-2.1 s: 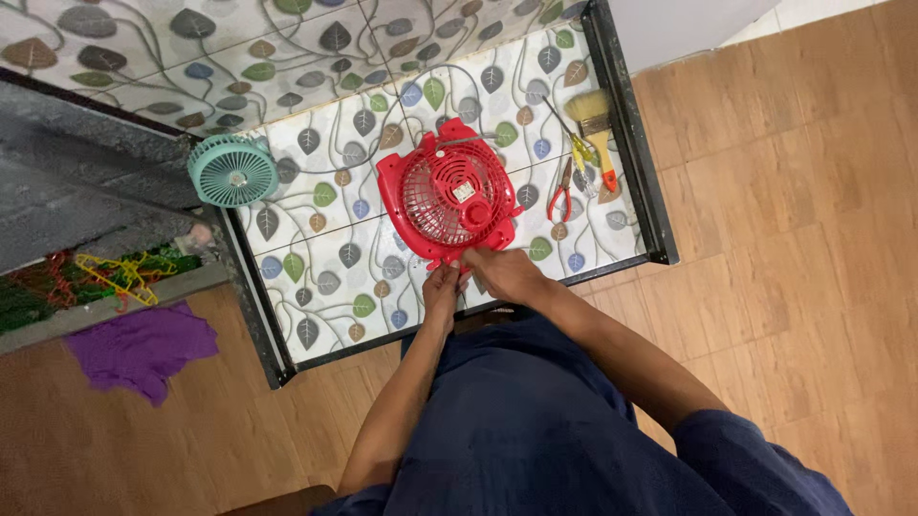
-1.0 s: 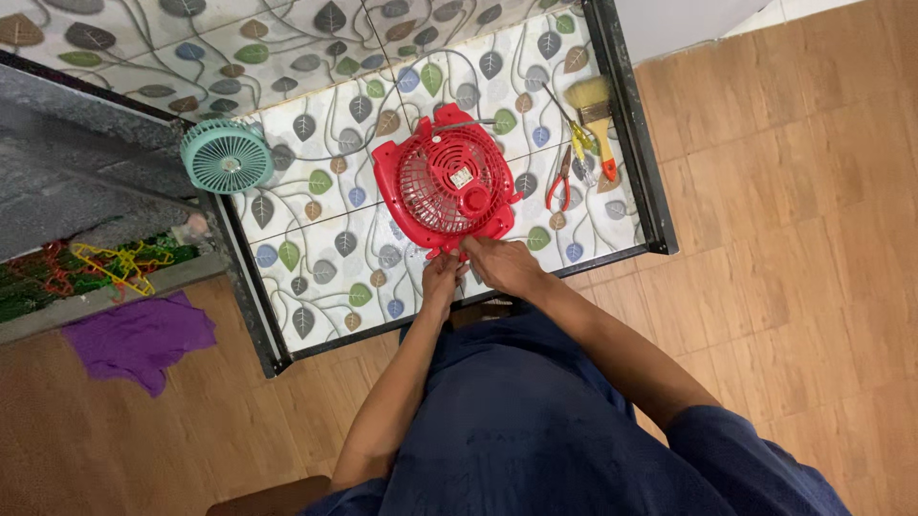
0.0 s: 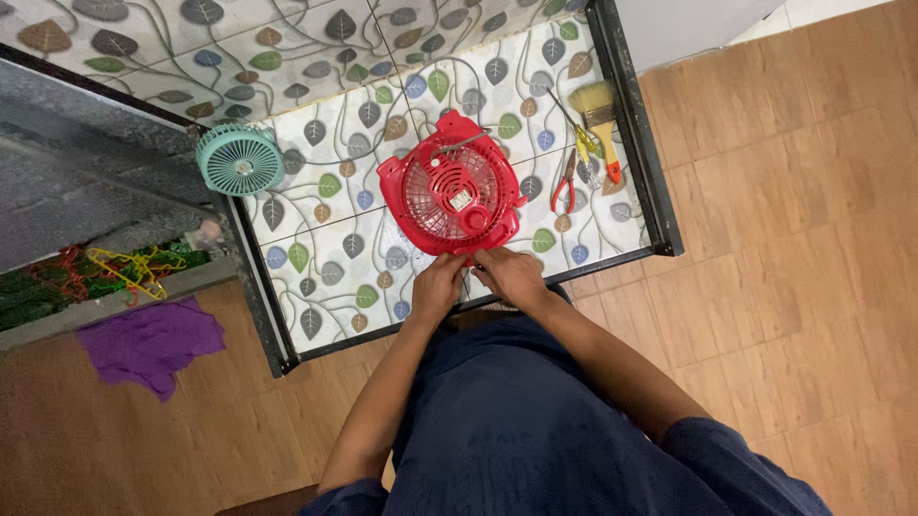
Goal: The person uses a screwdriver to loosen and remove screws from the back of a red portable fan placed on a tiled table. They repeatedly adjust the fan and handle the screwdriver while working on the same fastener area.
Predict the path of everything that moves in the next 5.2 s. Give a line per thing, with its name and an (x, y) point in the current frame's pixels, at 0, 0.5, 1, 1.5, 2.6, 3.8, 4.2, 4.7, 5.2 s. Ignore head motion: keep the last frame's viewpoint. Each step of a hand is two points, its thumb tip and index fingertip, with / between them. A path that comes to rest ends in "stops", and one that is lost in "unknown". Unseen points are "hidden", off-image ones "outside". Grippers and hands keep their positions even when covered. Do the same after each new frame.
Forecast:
red portable fan: (452, 189) (448, 186) (441, 183) (447, 188) (443, 186) (461, 192) (478, 182) (465, 179) (452, 182)
left hand: (460, 270)/(466, 253) (472, 269)/(478, 251) (468, 260)/(468, 243) (467, 266)/(468, 251) (474, 266)/(468, 247) (484, 263)/(476, 252) (485, 274)/(486, 246) (493, 261)/(489, 251) (482, 255)/(480, 250)
right hand: (475, 274)/(481, 259) (471, 274)/(472, 262) (475, 262)/(476, 252) (468, 268)/(469, 259) (473, 270)/(479, 262) (488, 273)/(480, 259) (490, 276)/(485, 263) (485, 266)/(489, 249) (493, 259)/(489, 250)

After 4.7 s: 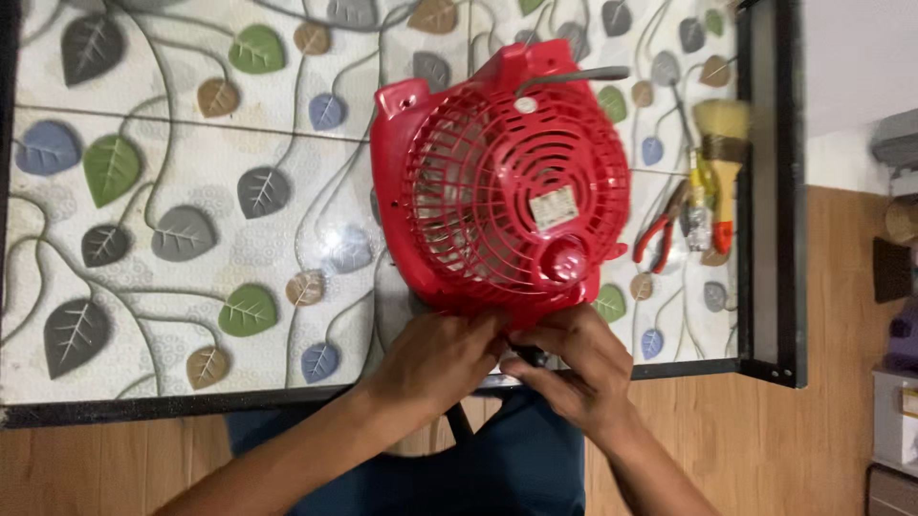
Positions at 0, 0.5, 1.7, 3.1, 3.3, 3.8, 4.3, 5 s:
red portable fan: (498, 186) (480, 181) (479, 159) (477, 173) (481, 176) (457, 203) (468, 211) (487, 216)
small black-handled screwdriver: (525, 353) (530, 344) (546, 318) hidden hidden hidden (558, 360) (579, 359)
left hand: (501, 352)/(498, 329) (485, 335)/(484, 324) (503, 322)/(514, 298) (506, 325)/(505, 306) (506, 328)/(512, 302) (491, 349)/(484, 333) (508, 351)/(520, 334) (529, 352)/(544, 327)
right hand: (507, 363)/(527, 330) (524, 353)/(531, 333) (541, 331)/(548, 303) (533, 330)/(563, 302) (543, 357)/(554, 321) (524, 361)/(524, 326) (532, 380)/(567, 330) (562, 376)/(591, 351)

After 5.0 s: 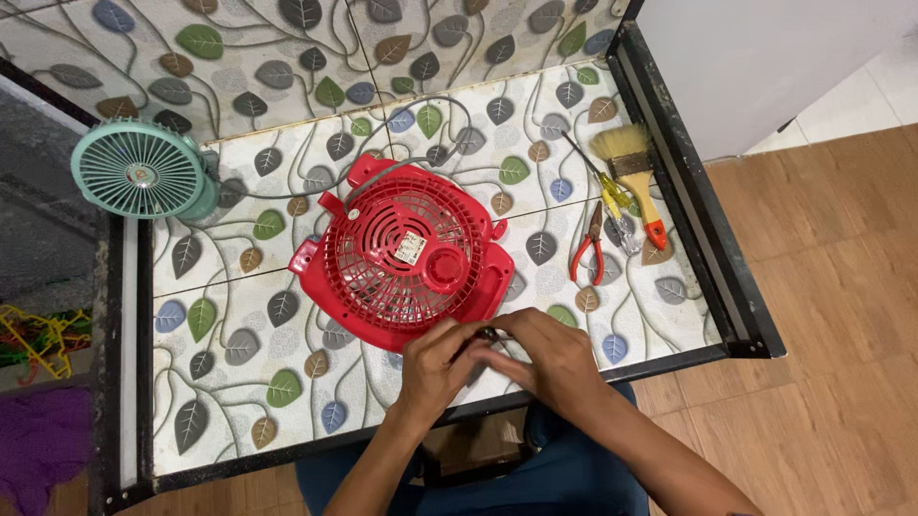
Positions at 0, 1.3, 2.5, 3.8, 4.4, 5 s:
left hand: (481, 344)/(483, 321) (482, 352)/(474, 336) (466, 354)/(450, 320) (466, 360)/(452, 329) stops
right hand: (481, 351)/(490, 325) (488, 362)/(475, 338) (487, 354)/(486, 330) (490, 363)/(470, 346) (468, 361)/(459, 340) (461, 349)/(459, 324)

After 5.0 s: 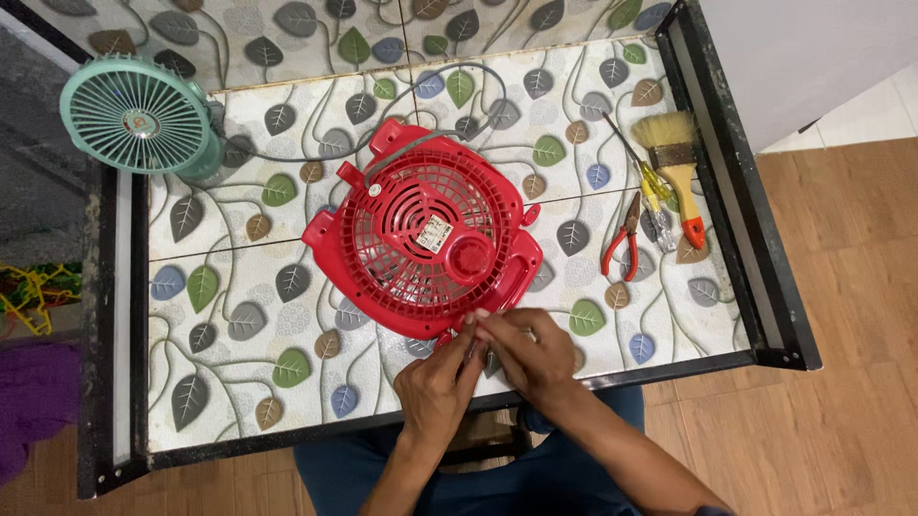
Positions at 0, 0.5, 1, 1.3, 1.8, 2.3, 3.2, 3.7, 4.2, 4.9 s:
small black-handled screwdriver: hidden hidden hidden hidden hidden hidden hidden (572, 317) (526, 328) (510, 311)
left hand: (479, 350)/(470, 320) (477, 352)/(469, 312) (479, 348)/(470, 311) (480, 345)/(469, 313) (479, 346)/(470, 317) (481, 347)/(468, 316) (481, 347)/(467, 315) (481, 346)/(469, 313) (428, 345)/(410, 334) (440, 309)/(317, 257)
right hand: (479, 336)/(482, 310) (490, 340)/(497, 323) (490, 338)/(493, 322) (507, 336)/(496, 318) (504, 340)/(490, 318) (504, 345)/(500, 331) (508, 347)/(497, 327) (587, 324)/(595, 295) (524, 340)/(531, 312) (512, 316)/(511, 293)

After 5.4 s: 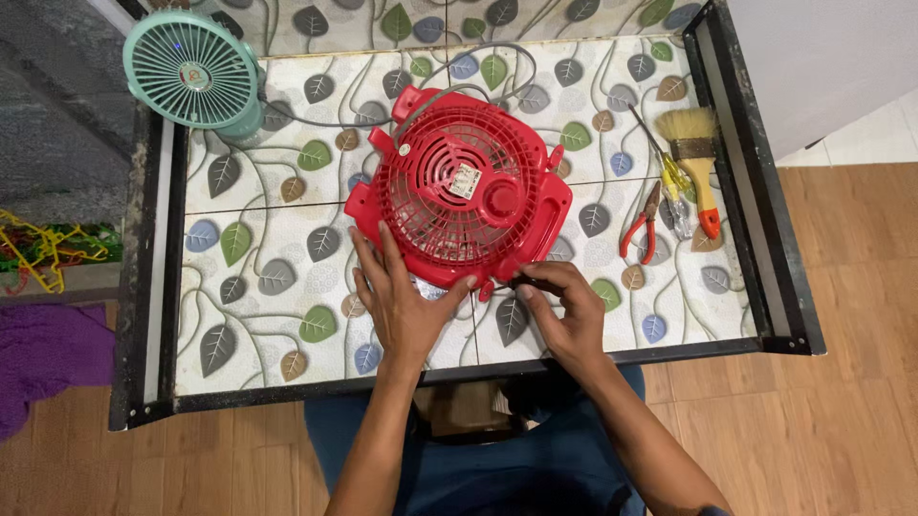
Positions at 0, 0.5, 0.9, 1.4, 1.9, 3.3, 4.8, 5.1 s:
red portable fan: (460, 191) (461, 190) (460, 189) (458, 189) (458, 188) (450, 184) (444, 182) (442, 180)
small black-handled screwdriver: (525, 281) (511, 291) (504, 295) hidden hidden hidden hidden hidden
right hand: (524, 289)/(528, 270) (513, 300)/(517, 283) (506, 302)/(508, 288) (489, 304)/(489, 288) (493, 305)/(480, 287) (474, 295)/(482, 273) (463, 294)/(467, 267) (465, 285)/(474, 260)

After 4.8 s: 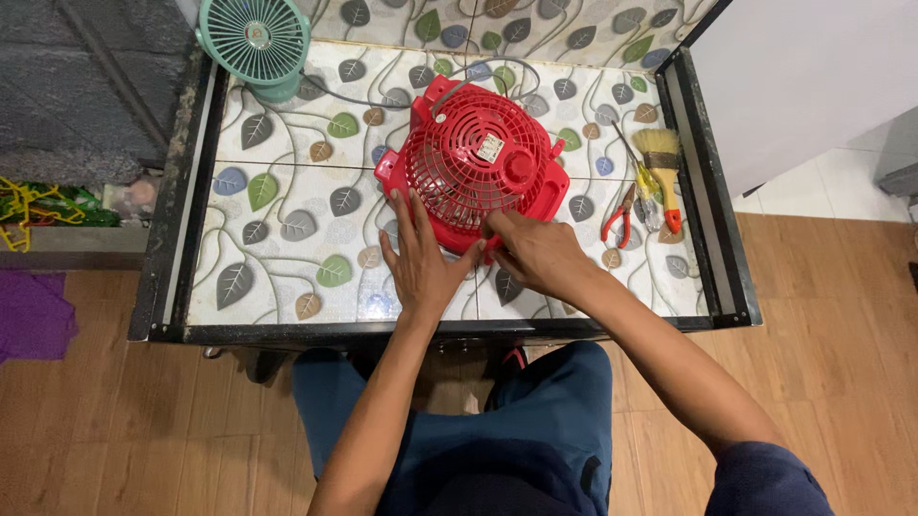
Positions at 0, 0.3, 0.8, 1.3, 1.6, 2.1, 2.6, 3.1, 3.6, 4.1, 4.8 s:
right hand: (489, 252)/(495, 229) (488, 249)/(497, 228) (496, 250)/(492, 227) (494, 254)/(496, 226) (496, 251)/(497, 225) (493, 247)/(505, 228) (493, 238)/(500, 228) (495, 254)/(493, 228) (493, 255)/(497, 227) (525, 241)/(524, 224) (491, 264)/(501, 256)

